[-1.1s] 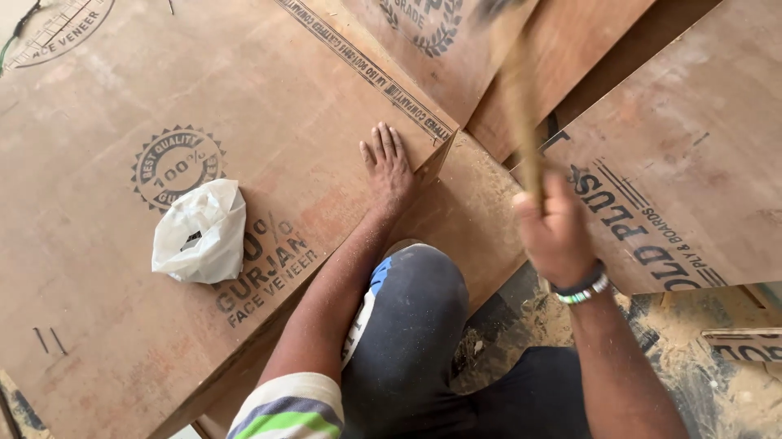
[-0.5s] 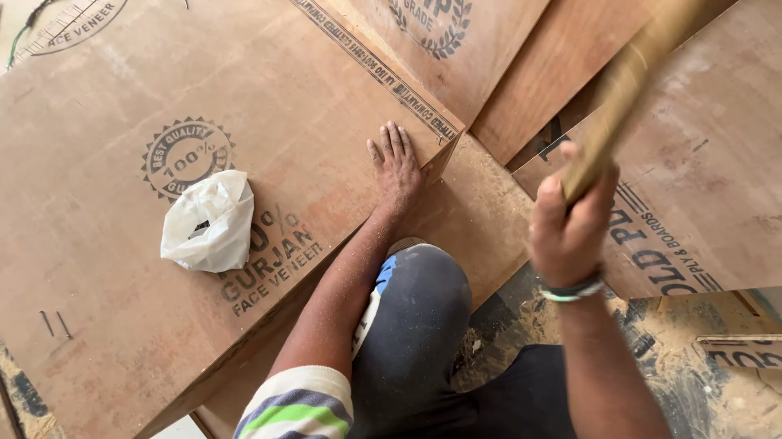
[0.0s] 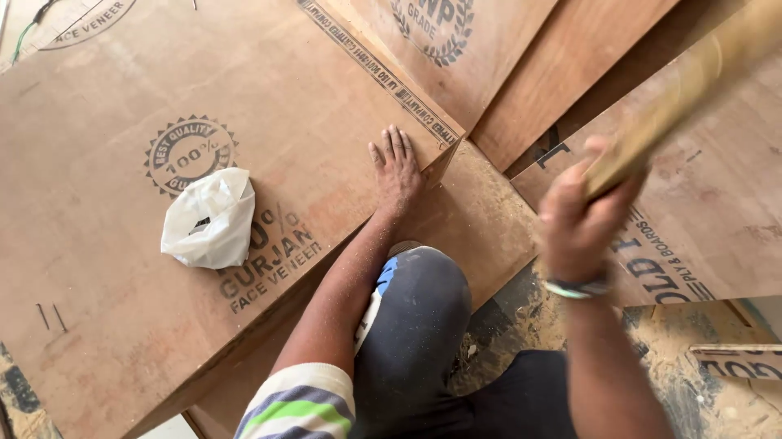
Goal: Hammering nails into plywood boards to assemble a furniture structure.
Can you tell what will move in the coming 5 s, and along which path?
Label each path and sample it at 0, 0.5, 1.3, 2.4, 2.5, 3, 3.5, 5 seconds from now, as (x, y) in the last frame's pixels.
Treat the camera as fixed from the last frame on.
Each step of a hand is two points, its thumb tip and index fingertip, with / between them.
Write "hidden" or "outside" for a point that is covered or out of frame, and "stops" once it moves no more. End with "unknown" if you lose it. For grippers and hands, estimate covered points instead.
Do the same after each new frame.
wooden-handled claw hammer: (696, 85) (700, 97) (484, 170) (487, 227) (529, 284) (552, 246) (473, 220) (584, 311)
left hand: (432, 167)/(400, 131) (434, 168)/(402, 132) (427, 184)/(402, 130) (400, 200)/(400, 159) (400, 197)/(400, 156) (403, 167)/(403, 149) (467, 98)/(452, 108) (452, 138)/(442, 119)
right hand: (562, 176)/(559, 167) (545, 179)/(543, 176) (496, 217)/(502, 217) (487, 232)/(475, 229) (547, 247)/(536, 248) (546, 248)/(533, 247) (473, 226)/(459, 221) (541, 293)/(535, 296)

